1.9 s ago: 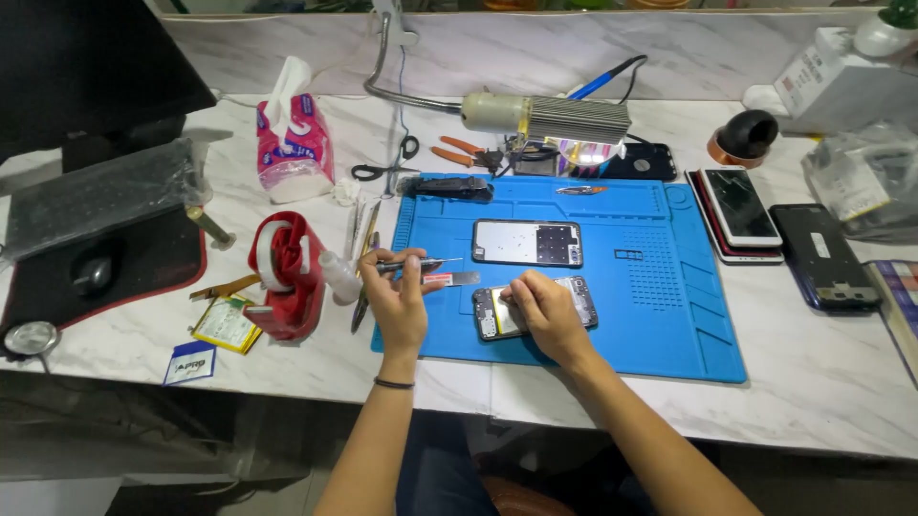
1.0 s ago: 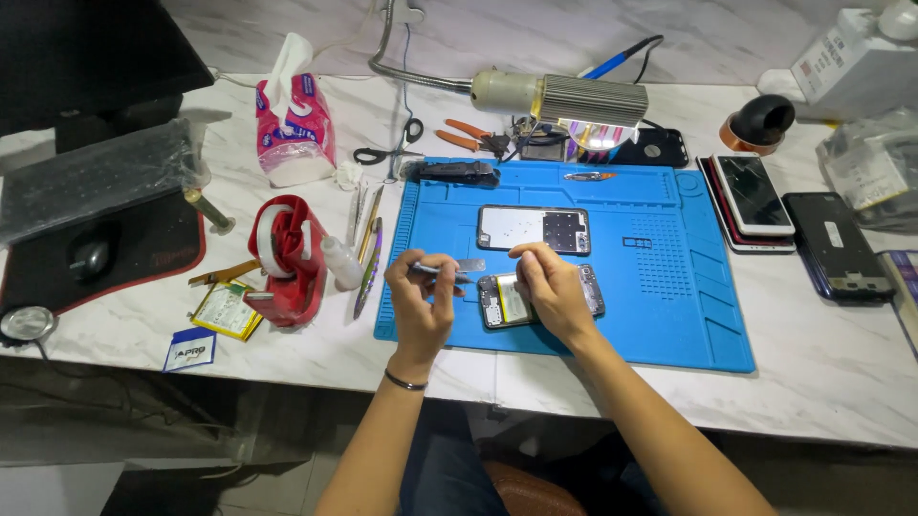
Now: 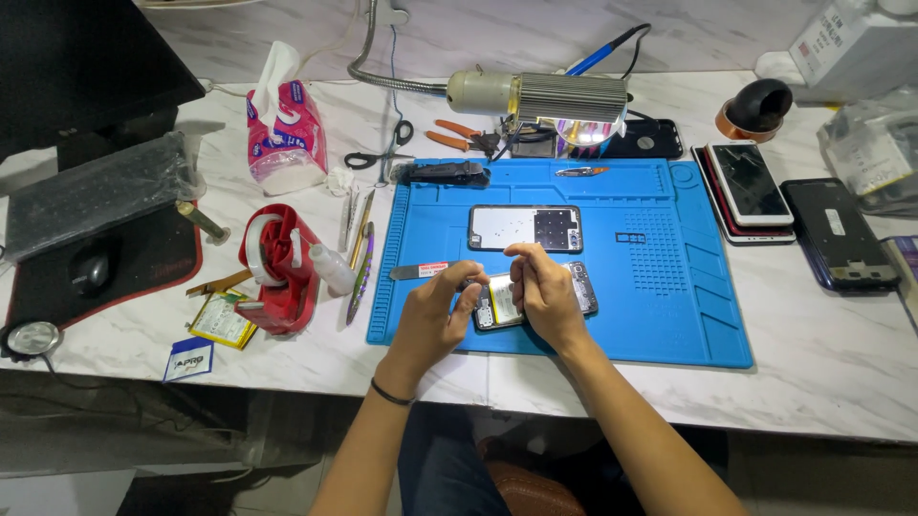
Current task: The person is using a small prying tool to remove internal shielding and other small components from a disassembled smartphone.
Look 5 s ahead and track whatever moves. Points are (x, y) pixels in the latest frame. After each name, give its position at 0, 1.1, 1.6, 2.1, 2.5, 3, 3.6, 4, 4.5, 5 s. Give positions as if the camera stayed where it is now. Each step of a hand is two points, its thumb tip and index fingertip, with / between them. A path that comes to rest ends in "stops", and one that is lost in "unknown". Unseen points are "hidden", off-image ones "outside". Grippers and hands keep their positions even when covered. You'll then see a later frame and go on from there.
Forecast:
small precision screwdriver: (463, 287) (463, 272) (461, 265) (467, 264) (471, 271) (471, 271) (468, 269) (448, 259) (409, 246) (402, 251)
left hand: (478, 290)/(481, 268) (484, 277)/(464, 273) (483, 260)/(458, 270) (498, 268)/(464, 268) (505, 285)/(472, 273) (495, 285)/(470, 267) (476, 284)/(477, 264) (461, 258)/(452, 242) (410, 239)/(396, 233) (407, 244)/(393, 234)
right hand: (528, 261)/(504, 260) (524, 265)/(500, 260) (524, 263)/(500, 259) (524, 265)/(500, 259) (525, 264)/(500, 258) (525, 265)/(501, 258) (525, 265)/(500, 259) (502, 269)/(493, 259) (501, 267)/(499, 276) (502, 230)/(501, 230)

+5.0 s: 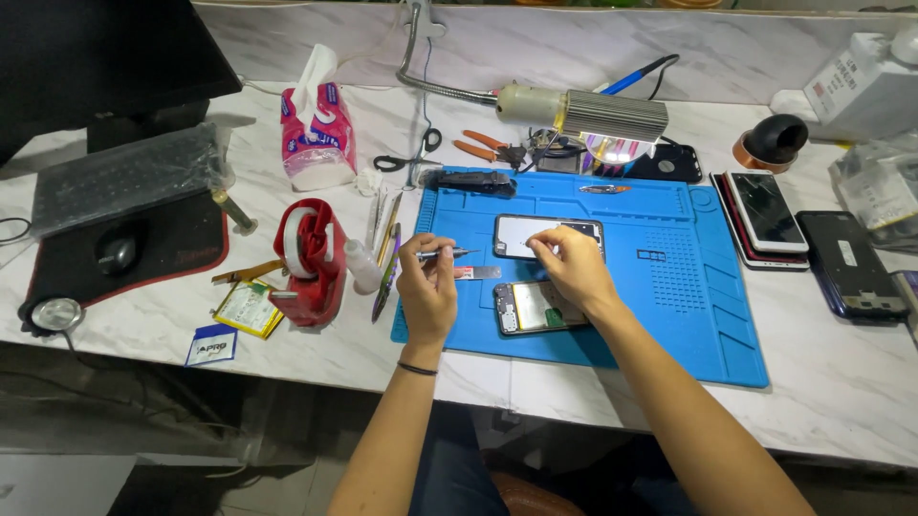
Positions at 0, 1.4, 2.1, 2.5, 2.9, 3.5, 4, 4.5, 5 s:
small precision screwdriver: (438, 254) (488, 292) (497, 277) (503, 268) stops
left hand: (442, 247)/(430, 237) (504, 287)/(502, 272) (530, 297)/(562, 270) (525, 267)/(504, 266) (526, 269)/(509, 267) (540, 282)/(505, 265) (532, 286)/(511, 264) (527, 288)/(512, 264) (512, 284)/(521, 254)
right hand: (532, 241)/(530, 241) (549, 278)/(526, 275) (550, 270)/(538, 280) (547, 279)/(526, 265) (522, 298)/(520, 300) (535, 289)/(531, 298) (550, 278)/(533, 283) stops

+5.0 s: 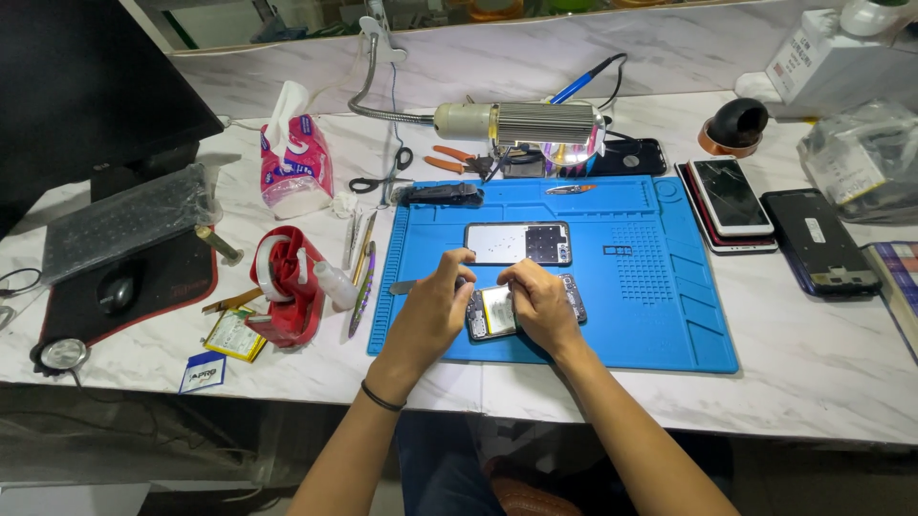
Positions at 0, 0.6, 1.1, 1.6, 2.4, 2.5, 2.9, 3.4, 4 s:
small precision screwdriver: (462, 278) (440, 264) (403, 265) (416, 274) (444, 286) (445, 287) (454, 284) (461, 283) (470, 282)
left hand: (470, 289)/(475, 259) (453, 264)/(437, 238) (411, 260)/(391, 243) (429, 269)/(403, 252) (464, 289)/(448, 263) (463, 288)/(449, 263) (469, 286)/(475, 256) (483, 300)/(509, 277) (472, 294)/(478, 282)
right hand: (517, 280)/(498, 283) (489, 289)/(494, 294) (500, 260)/(507, 266) (515, 254)/(494, 243) (515, 272)/(489, 270) stops

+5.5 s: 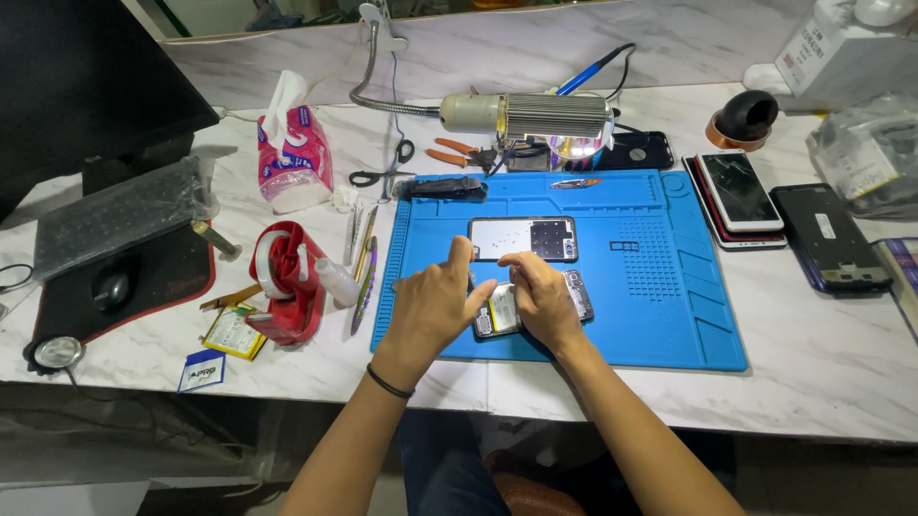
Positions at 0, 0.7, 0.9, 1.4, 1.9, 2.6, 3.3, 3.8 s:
small precision screwdriver: (470, 277) (468, 274) (463, 270) (450, 261) (416, 260) (426, 270) (445, 277) (461, 277)
left hand: (491, 286)/(469, 266) (476, 289)/(477, 257) (468, 279)/(472, 253) (454, 257)/(446, 235) (424, 255)/(409, 242) (439, 268)/(415, 250) (463, 279)/(451, 256) (473, 282)/(478, 261)
right hand: (520, 270)/(497, 262) (519, 272)/(497, 263) (520, 271)/(498, 263) (489, 286)/(485, 276) (513, 257)/(516, 276) (514, 259)/(493, 253) (515, 270)/(494, 273) (516, 272)/(494, 274)

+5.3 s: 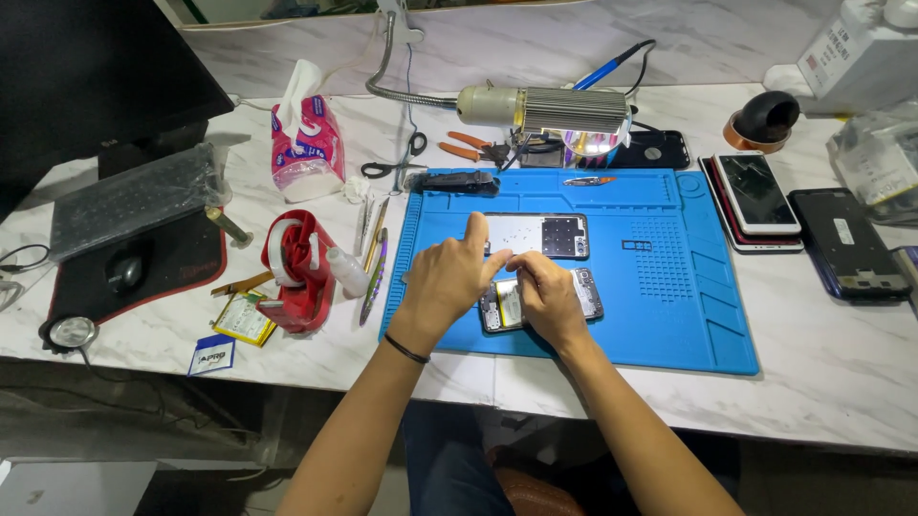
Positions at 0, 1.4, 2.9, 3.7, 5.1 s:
small precision screwdriver: (485, 251) (478, 250) (427, 252) stops
left hand: (510, 252)/(479, 247) (482, 265)/(490, 234) (431, 246)/(413, 226) stops
right hand: (526, 268)/(506, 270) (526, 270)/(505, 269) (488, 286)/(490, 287) (498, 290)/(489, 287) (489, 290)/(490, 287)

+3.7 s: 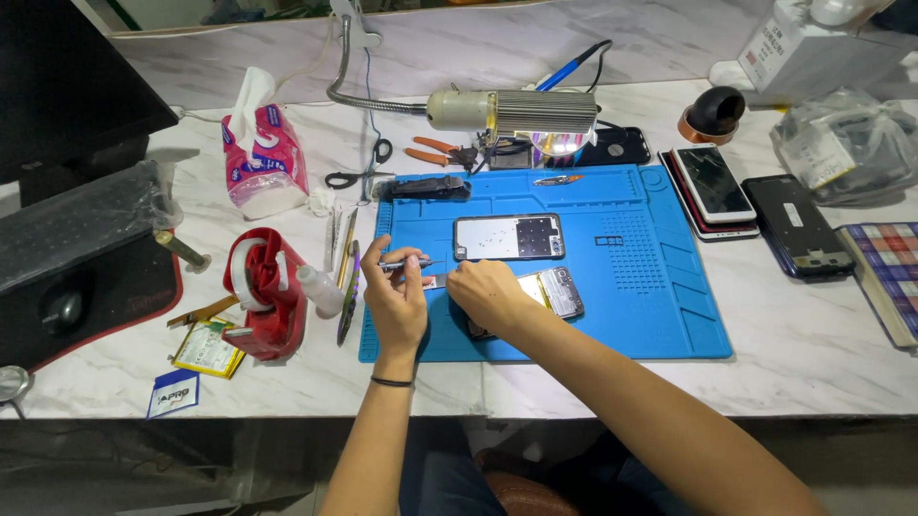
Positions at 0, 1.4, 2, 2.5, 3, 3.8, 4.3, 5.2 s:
small precision screwdriver: (406, 265) (404, 265) (402, 267) (403, 265) (402, 267) (436, 296) stops
left hand: (409, 258)/(388, 238) (409, 258)/(388, 238) (410, 260)/(389, 240) (408, 260)/(387, 239) (407, 259)/(386, 239) (454, 289)/(437, 271) (454, 291)/(446, 273) (454, 292)/(452, 280)
right hand: (477, 295)/(468, 292) (469, 296)/(469, 292) (471, 283)/(469, 294) (470, 290)/(469, 284) (513, 237)/(514, 239) (514, 268)/(489, 265) (520, 263)/(499, 264) (517, 263)/(496, 266)

